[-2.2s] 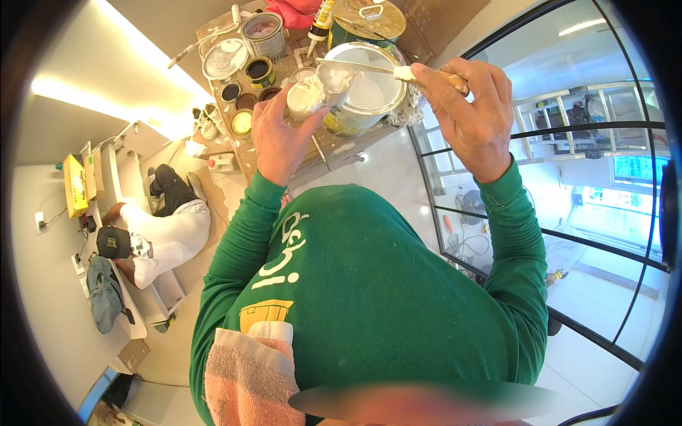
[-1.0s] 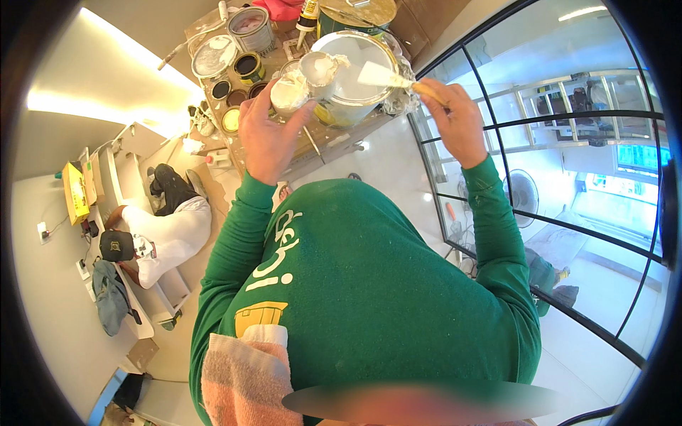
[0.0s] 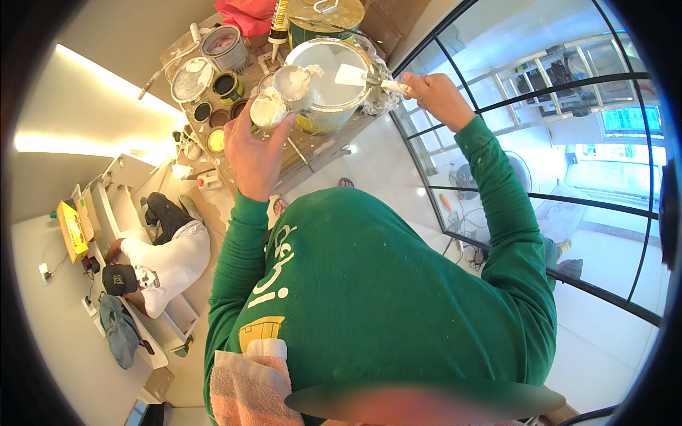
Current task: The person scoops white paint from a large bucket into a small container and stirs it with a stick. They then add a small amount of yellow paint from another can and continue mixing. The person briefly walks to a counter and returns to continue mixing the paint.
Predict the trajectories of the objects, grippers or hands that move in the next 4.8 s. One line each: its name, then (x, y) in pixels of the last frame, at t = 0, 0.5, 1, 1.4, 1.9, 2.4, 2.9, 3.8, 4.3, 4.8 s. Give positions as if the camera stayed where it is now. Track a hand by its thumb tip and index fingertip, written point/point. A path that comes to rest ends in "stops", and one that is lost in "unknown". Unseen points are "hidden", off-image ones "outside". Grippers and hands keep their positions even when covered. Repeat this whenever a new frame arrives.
putty knife with wooden handle: (380, 82) (406, 86) (401, 87) (378, 81) (400, 94) (414, 101) (185, 63) (195, 90) (195, 90) hidden
small paint-smeared plastic container with attached lid: (280, 97) (281, 96) (277, 99) (273, 100) (270, 98) (284, 95) (219, 153) (245, 169) (249, 165) (260, 157)
left hand: (291, 119)/(259, 99) (289, 120)/(258, 100) (288, 120)/(255, 99) (286, 120)/(256, 99) (283, 117)/(255, 99) (290, 120)/(259, 101) (225, 175)/(198, 161) (243, 187)/(225, 168) (255, 179)/(234, 165) (219, 220)/(202, 216)
right hand: (403, 77)/(411, 99) (431, 70)/(437, 90) (418, 69)/(426, 84) (403, 89)/(397, 75) (428, 112)/(418, 91) (445, 115)/(437, 97) (202, 76)/(205, 57) (177, 295)/(174, 285) (301, 270)/(292, 250) (425, 87)/(424, 80)

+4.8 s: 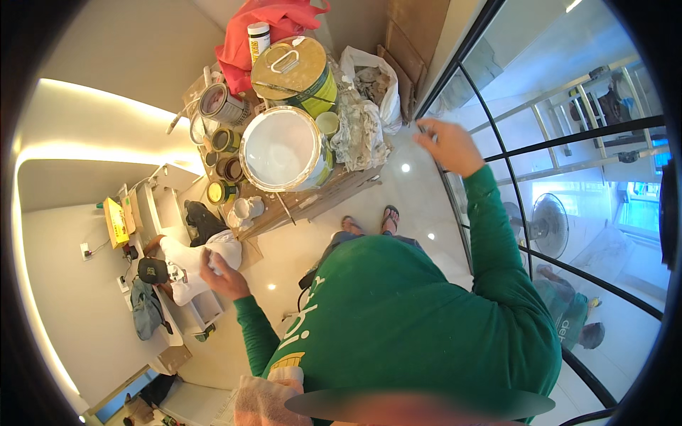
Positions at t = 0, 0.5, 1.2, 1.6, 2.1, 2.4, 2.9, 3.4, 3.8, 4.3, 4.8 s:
red bag: (266, 30) (277, 9) (260, 25) (256, 19) (278, 2) stops
blue plastic brush case: hidden hidden (254, 6) outside outside (250, 130) (262, 132) (264, 107) (282, 79) (280, 86) (275, 102)
blue plastic case lid: hidden hidden (248, 15) outside outside (245, 120) (255, 52) (270, 60) (295, 53) stops
left hand: (214, 256)/(204, 250) (243, 12)/outside outside outside/(216, 8) outside (224, 155)/(244, 105) (224, 150)/(232, 117) (222, 137)/(233, 98) (236, 103)/(240, 73) (233, 110)/(241, 78) (231, 131)/(245, 94)
right hand: (417, 138)/(422, 127) (304, 7)/(305, 21) (261, 9)/(258, 6) outside outside (314, 144)/(282, 109) (284, 46)/(276, 53) (285, 57)/(268, 54) (247, 78)/(232, 84) (238, 85)/(227, 84) (178, 14)/(173, 29)

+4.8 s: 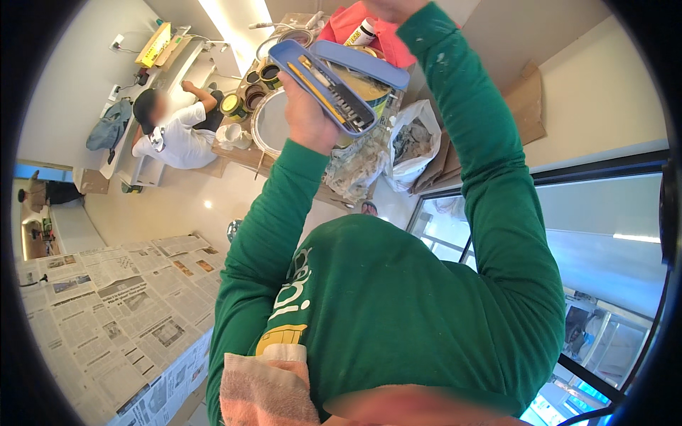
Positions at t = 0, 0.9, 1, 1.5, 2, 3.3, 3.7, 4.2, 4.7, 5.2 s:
blue plastic brush case: (323, 88) (365, 59) (365, 58) (348, 56) (335, 65) (335, 65) (335, 65) (335, 65) hidden hidden
blue plastic case lid: (361, 64) (367, 53) (365, 51) (349, 52) (318, 61) stops
thin metal stirring stick: hidden hidden hidden hidden (320, 178) (233, 130) (246, 133) (235, 131) (247, 125) (248, 136)
left hand: (277, 77)/(313, 62) (339, 50)/(357, 46) (349, 51)/(365, 46) (183, 145)/(167, 136) (208, 151)/(201, 137) (245, 152)/(245, 129) stops
right hand: outside (375, 76)/(369, 47) (377, 72)/(366, 45) (365, 71)/(362, 48) (377, 61)/(336, 40) (233, 126)/(241, 124) (244, 130)/(253, 129) (234, 125)/(245, 128) (244, 121)/(255, 120) (247, 128)/(257, 129)

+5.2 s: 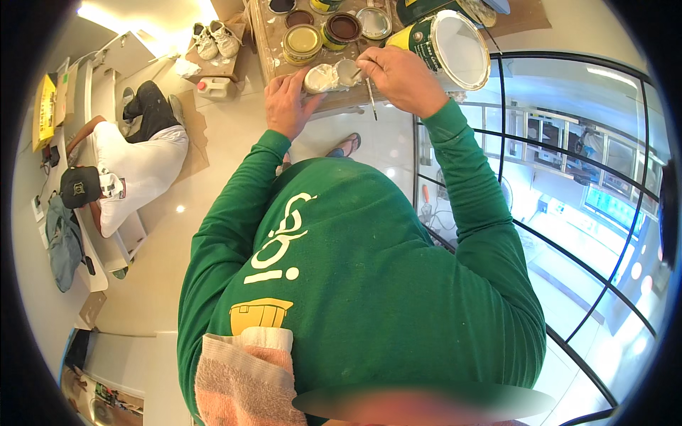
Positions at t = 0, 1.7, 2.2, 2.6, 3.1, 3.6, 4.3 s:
thin metal stirring stick: (359, 72) (361, 60) (353, 70) (358, 71) (355, 60) (361, 59) (359, 70)

